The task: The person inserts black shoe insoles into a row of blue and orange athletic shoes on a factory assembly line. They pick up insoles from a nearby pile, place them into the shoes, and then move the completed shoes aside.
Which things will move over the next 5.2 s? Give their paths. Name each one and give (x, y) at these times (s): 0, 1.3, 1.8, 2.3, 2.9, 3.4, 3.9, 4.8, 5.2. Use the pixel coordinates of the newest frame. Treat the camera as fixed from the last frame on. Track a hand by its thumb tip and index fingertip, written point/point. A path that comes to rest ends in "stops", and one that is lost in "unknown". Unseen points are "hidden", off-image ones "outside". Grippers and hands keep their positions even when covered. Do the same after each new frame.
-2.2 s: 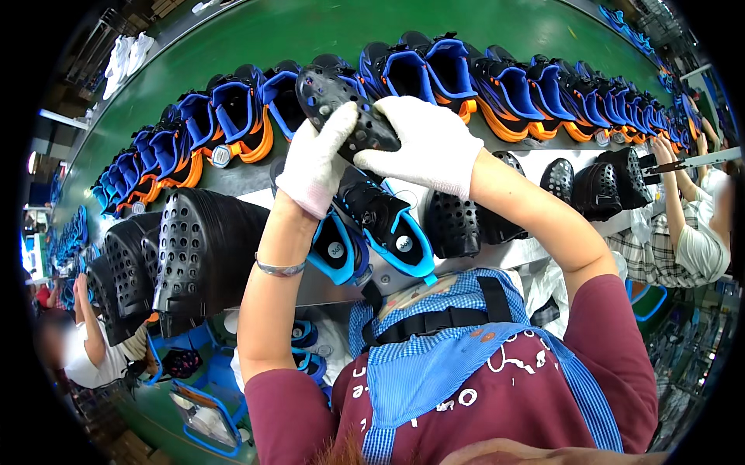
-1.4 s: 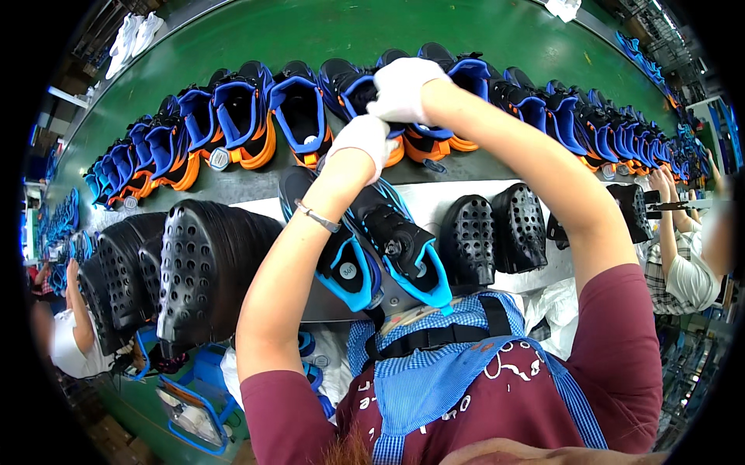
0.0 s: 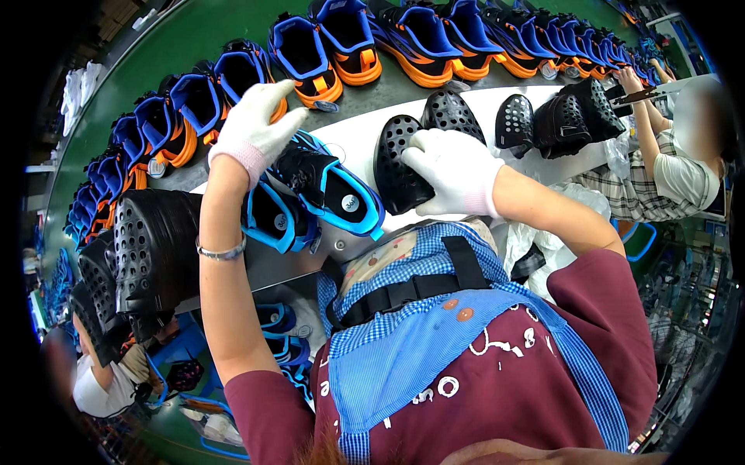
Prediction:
black perforated shoe insert: (403, 160) (318, 106) (295, 61) hidden hidden hidden hidden hidden hidden
black perforated shoe insert: (452, 119) (452, 119) (452, 119) (452, 119) (452, 119) (452, 119) (488, 129) (412, 69) (328, 47)
left hand: (299, 110)/(289, 83) (282, 59)/(293, 57) (314, 103)/(314, 86) (327, 109)/(315, 112) (310, 103)/(297, 101) (290, 103)/(284, 70) (343, 106)/(341, 79) (403, 74)/(411, 62) (318, 37)/(329, 40)
right hand: (420, 195)/(417, 166) (337, 131)/(341, 87) (312, 63)/(330, 56) (302, 79)/(299, 73) (471, 63)/(476, 59) (520, 143)/(526, 120) (481, 174)/(493, 150) (458, 128)/(468, 83) (356, 77)/(382, 66)

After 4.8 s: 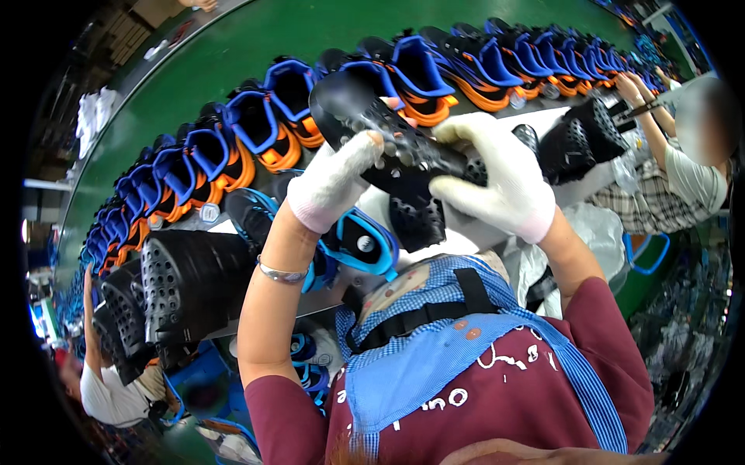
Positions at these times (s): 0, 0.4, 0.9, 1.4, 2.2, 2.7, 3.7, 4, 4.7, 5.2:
black perforated shoe insert: (378, 137) (308, 108) (302, 101) hidden hidden hidden hidden hidden hidden hidden
black perforated shoe insert: (417, 219) (417, 219) (417, 219) (417, 219) (417, 219) (429, 200) (379, 113) hidden hidden hidden
left hand: (376, 135)/(388, 116) (296, 96)/(309, 95) (319, 135)/(312, 122) (325, 143)/(313, 146) (318, 121)/(292, 109) (363, 144)/(345, 121) (355, 136)/(345, 127) (360, 145)/(357, 124) (369, 147)/(355, 139) (374, 144)/(355, 145)
right hand: (437, 187)/(445, 136) (337, 136)/(363, 119) (314, 92)/(346, 86) (290, 106)/(292, 103) (462, 251)/(446, 198) (456, 236)/(458, 202) (398, 117)/(420, 108) (347, 108)/(354, 101) (329, 112)/(324, 108) (324, 108)/(319, 105)

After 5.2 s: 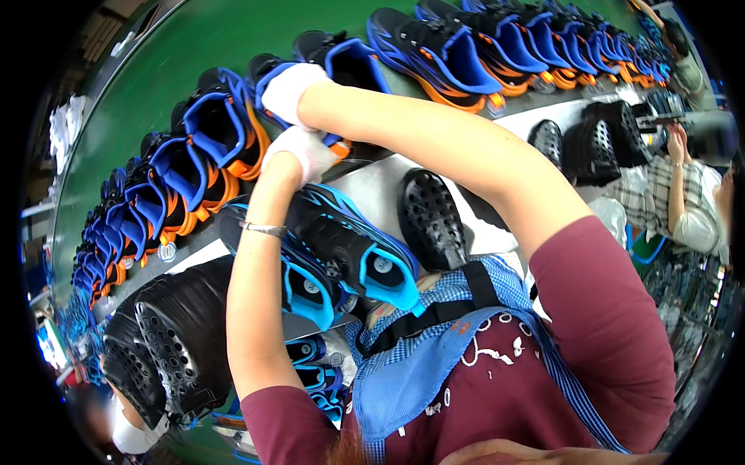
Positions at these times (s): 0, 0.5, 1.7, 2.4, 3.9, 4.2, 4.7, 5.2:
black perforated shoe insert: (480, 203) (514, 182) (515, 212) (383, 99) hidden hidden hidden hidden
pair of black and cyan sneakers: (329, 256) (329, 256) (329, 256) (329, 256) (329, 256) (333, 237) (325, 245) (284, 110)
black, blue and orange sneaker: (433, 58) (433, 58) (433, 58) (433, 58) (410, 87) (396, 67) (409, 45) (431, 46)
left hand: (352, 147)/(330, 145) (297, 145)/(283, 123) (476, 200)/(469, 139) (370, 118)/(351, 111) (374, 215)/(342, 188) (424, 308)/(390, 272) (386, 304)/(364, 283) (344, 188)/(322, 167)
right hand: (287, 108)/(281, 103) (522, 212)/(526, 163) (539, 258)/(562, 207) (418, 117)/(441, 113) (313, 84)/(321, 79) (381, 100)/(378, 90) (410, 70)/(404, 68) (412, 68)/(399, 62)

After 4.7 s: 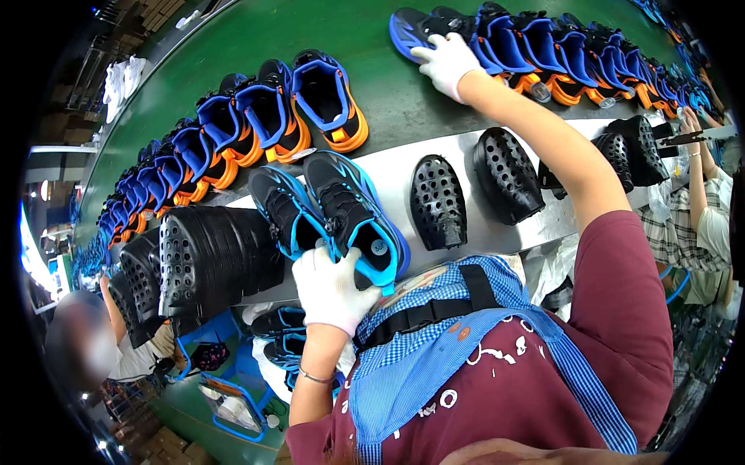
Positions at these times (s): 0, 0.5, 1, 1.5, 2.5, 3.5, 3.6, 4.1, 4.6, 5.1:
small black perforated shoe insert: (549, 177) (549, 177) (549, 177) (549, 177) (549, 177) (372, 143) (360, 145) (338, 100) hidden hidden
pair of black and cyan sneakers: (329, 219) (298, 73) (379, 61) (357, 69) (357, 69) (357, 69) (357, 69) (334, 70) (344, 87) (336, 87)
black, blue and orange sneaker: (436, 49) (453, 52) (442, 54) (414, 54) stops
left hand: (368, 280)/(351, 253) (295, 128)/(295, 121) (399, 107)/(382, 90) (336, 66)/(322, 44) (339, 104)/(327, 96) (343, 95)/(361, 83) (331, 99)/(349, 87) (309, 72)/(290, 69) (300, 58)/(294, 53) (345, 118)/(338, 105)
right hand: (434, 72)/(430, 69) (434, 69)/(423, 63) (430, 66)/(421, 50) (456, 248)/(459, 217) (609, 175)/(612, 168) (425, 162)/(410, 118) (409, 164)/(400, 120) (361, 114)/(383, 104) (326, 90)/(336, 81) (328, 90)/(322, 85)

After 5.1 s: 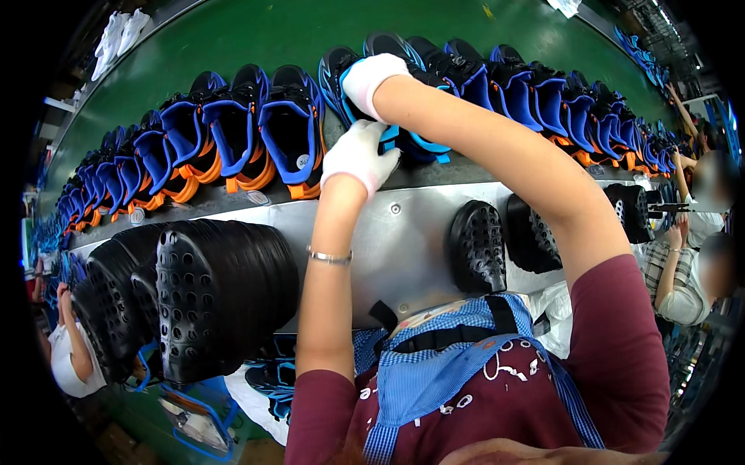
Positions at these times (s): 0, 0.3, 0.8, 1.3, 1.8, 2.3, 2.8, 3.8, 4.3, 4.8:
small black perforated shoe insert: hidden hidden hidden (632, 213) (658, 217) (464, 196) (436, 142) hidden hidden hidden
pair of black and cyan sneakers: (378, 105) (384, 106) (369, 93) (356, 93) (356, 93) (356, 93) (356, 93) (356, 97) (343, 100) (357, 100)
left hand: (393, 147)/(382, 128) (392, 151)/(380, 148) (373, 142)/(355, 141) (352, 154)/(344, 123) (398, 169)/(393, 136) (450, 166)/(472, 155) (402, 115)/(401, 115) (406, 153)/(396, 137) (397, 142)/(390, 138) (396, 135)/(381, 109)
right hand: (373, 107)/(365, 98) (378, 100)/(366, 95) (456, 129)/(456, 116) (637, 236)/(644, 223) (654, 244)/(664, 230) (503, 239)/(505, 197) (465, 167)/(473, 153) (367, 92)/(369, 90) (358, 65)/(358, 71) (518, 250)/(521, 220)

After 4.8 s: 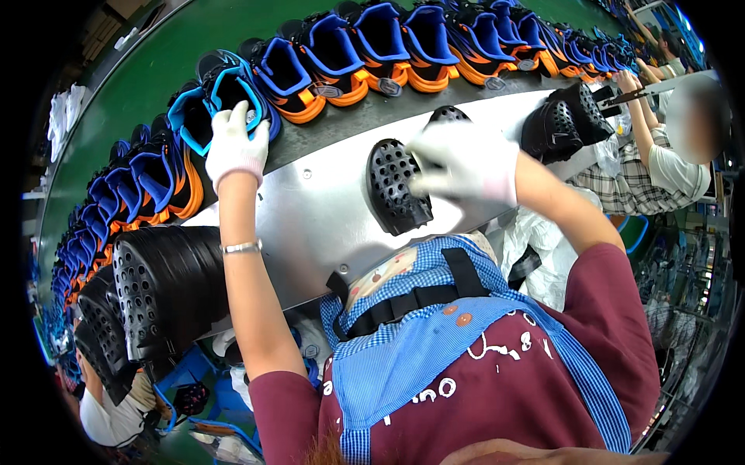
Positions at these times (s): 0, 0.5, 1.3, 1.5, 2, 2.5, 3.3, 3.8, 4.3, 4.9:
black perforated shoe insert: (398, 186) (410, 177) (325, 107) (306, 83) hidden hidden hidden hidden hidden hidden
black perforated shoe insert: (452, 122) (452, 122) (452, 122) (452, 122) (452, 122) (452, 122) (452, 122) (452, 122) (470, 147) (496, 135)
pair of black and cyan sneakers: (221, 107) (206, 115) stops
black, blue and orange sneaker: (283, 79) (283, 79) (283, 79) (273, 77) (279, 87) (267, 81) (265, 91) (270, 76) (255, 79) (255, 79)
left hand: (259, 122)/(242, 106) (336, 151)/(336, 136) (280, 87)/(263, 85) (264, 70)/(245, 50) (246, 52)/(250, 47) (294, 106)/(281, 96) (305, 113)/(290, 118) (280, 98)/(268, 84) (308, 98)/(291, 83) (346, 85)/(321, 61)
right hand: (414, 187)/(411, 152) (440, 220)/(436, 172) (348, 118)/(362, 100) (329, 79)/(348, 64) (267, 73)/(275, 64) (268, 85)/(268, 84) (261, 86)/(258, 83) (382, 76)/(384, 73) (494, 182)/(498, 148) (518, 182)/(530, 150)

